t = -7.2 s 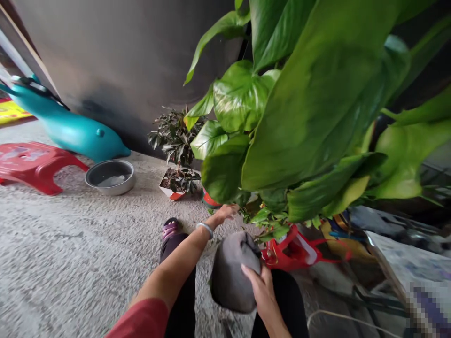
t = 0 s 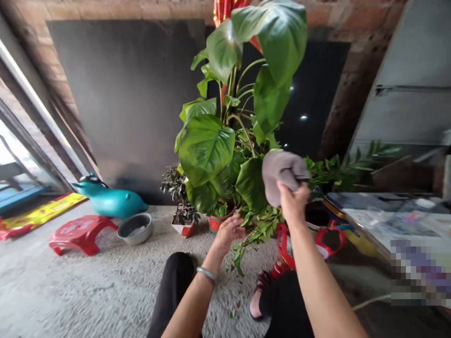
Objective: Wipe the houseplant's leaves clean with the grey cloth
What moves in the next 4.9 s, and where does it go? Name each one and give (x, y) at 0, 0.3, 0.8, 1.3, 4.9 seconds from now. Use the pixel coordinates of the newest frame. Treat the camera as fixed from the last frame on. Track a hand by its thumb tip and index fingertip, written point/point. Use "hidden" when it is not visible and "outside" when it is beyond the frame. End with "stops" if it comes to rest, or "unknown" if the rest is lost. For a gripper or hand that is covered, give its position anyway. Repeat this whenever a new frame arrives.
grey cloth with yellow edge: (283, 176) (266, 235) (252, 210) (237, 178) (311, 173)
left hand: (240, 219)/(240, 216) (217, 193)/(218, 189) (223, 172)/(223, 169) (226, 173)/(223, 171) (253, 200)/(249, 202)
right hand: (277, 183)/(282, 179) (271, 220)/(272, 217) (257, 197)/(258, 194) (246, 184)/(245, 180) (304, 180)/(309, 176)

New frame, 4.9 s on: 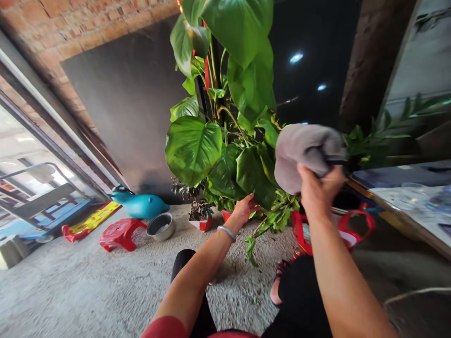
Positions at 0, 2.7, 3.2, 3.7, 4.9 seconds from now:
grey cloth with yellow edge: (307, 156) hidden (328, 221) (319, 226) (287, 292)
left hand: (255, 192)/(252, 194) (267, 231)/(265, 225) (265, 227)/(264, 222) (266, 228)/(265, 221) (248, 239)/(260, 242)

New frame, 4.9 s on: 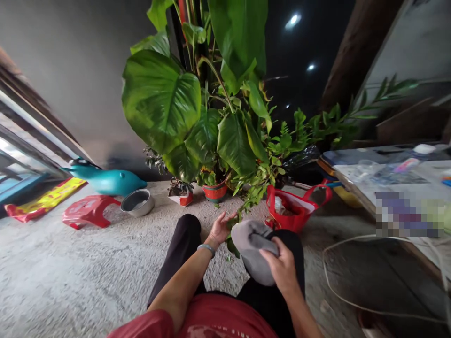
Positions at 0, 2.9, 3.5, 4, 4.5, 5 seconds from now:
grey cloth with yellow edge: (256, 250) (248, 212) (243, 208) (240, 205) (259, 190) (275, 195)
left hand: (226, 211)/(236, 213) (221, 217)/(217, 211) (233, 216)/(234, 212) (231, 209)/(235, 207) (233, 213)/(236, 210) (233, 213)/(232, 214)
right hand: (263, 244)/(265, 240) (247, 209)/(256, 204) unknown

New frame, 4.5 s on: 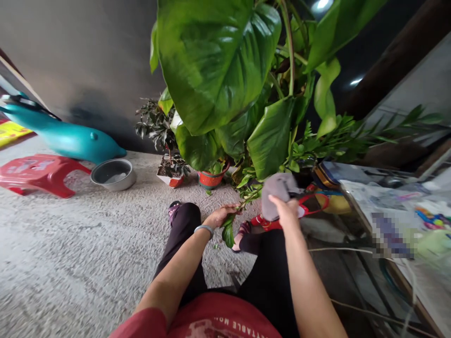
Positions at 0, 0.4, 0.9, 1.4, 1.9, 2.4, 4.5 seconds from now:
grey cloth with yellow edge: (279, 194) (296, 203) (266, 231) (238, 248) (226, 235) hidden (272, 238)
left hand: (239, 211)/(241, 207) (238, 210)/(237, 210) (234, 208)/(232, 207) (229, 208)/(228, 204) (225, 205)/(227, 204) (226, 213)/(224, 211) (239, 212)/(243, 205)
right hand: (270, 194)/(275, 192) (296, 209)/(299, 208) (277, 231)/(277, 228) (256, 246)/(250, 238) (240, 237)/(235, 231) unknown

